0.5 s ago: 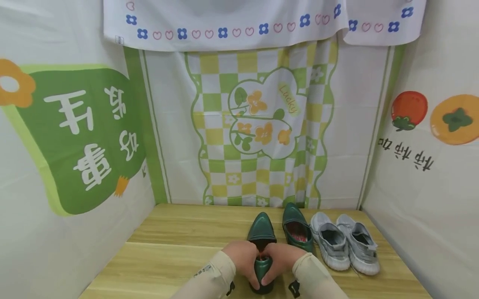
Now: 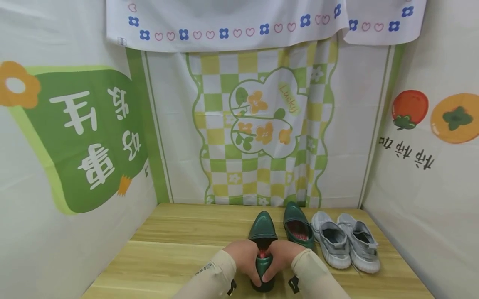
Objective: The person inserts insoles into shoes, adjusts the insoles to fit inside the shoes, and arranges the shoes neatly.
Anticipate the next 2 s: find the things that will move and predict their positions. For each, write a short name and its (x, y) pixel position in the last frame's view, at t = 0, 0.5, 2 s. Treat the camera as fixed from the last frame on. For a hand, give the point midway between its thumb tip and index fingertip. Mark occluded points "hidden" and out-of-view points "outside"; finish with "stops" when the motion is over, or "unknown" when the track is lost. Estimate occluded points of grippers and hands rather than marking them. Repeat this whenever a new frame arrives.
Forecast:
dark green loafer: (263, 248) (262, 249) (230, 230)
left hand: (250, 272) (254, 255) (218, 229)
right hand: (259, 267) (259, 254) (246, 223)

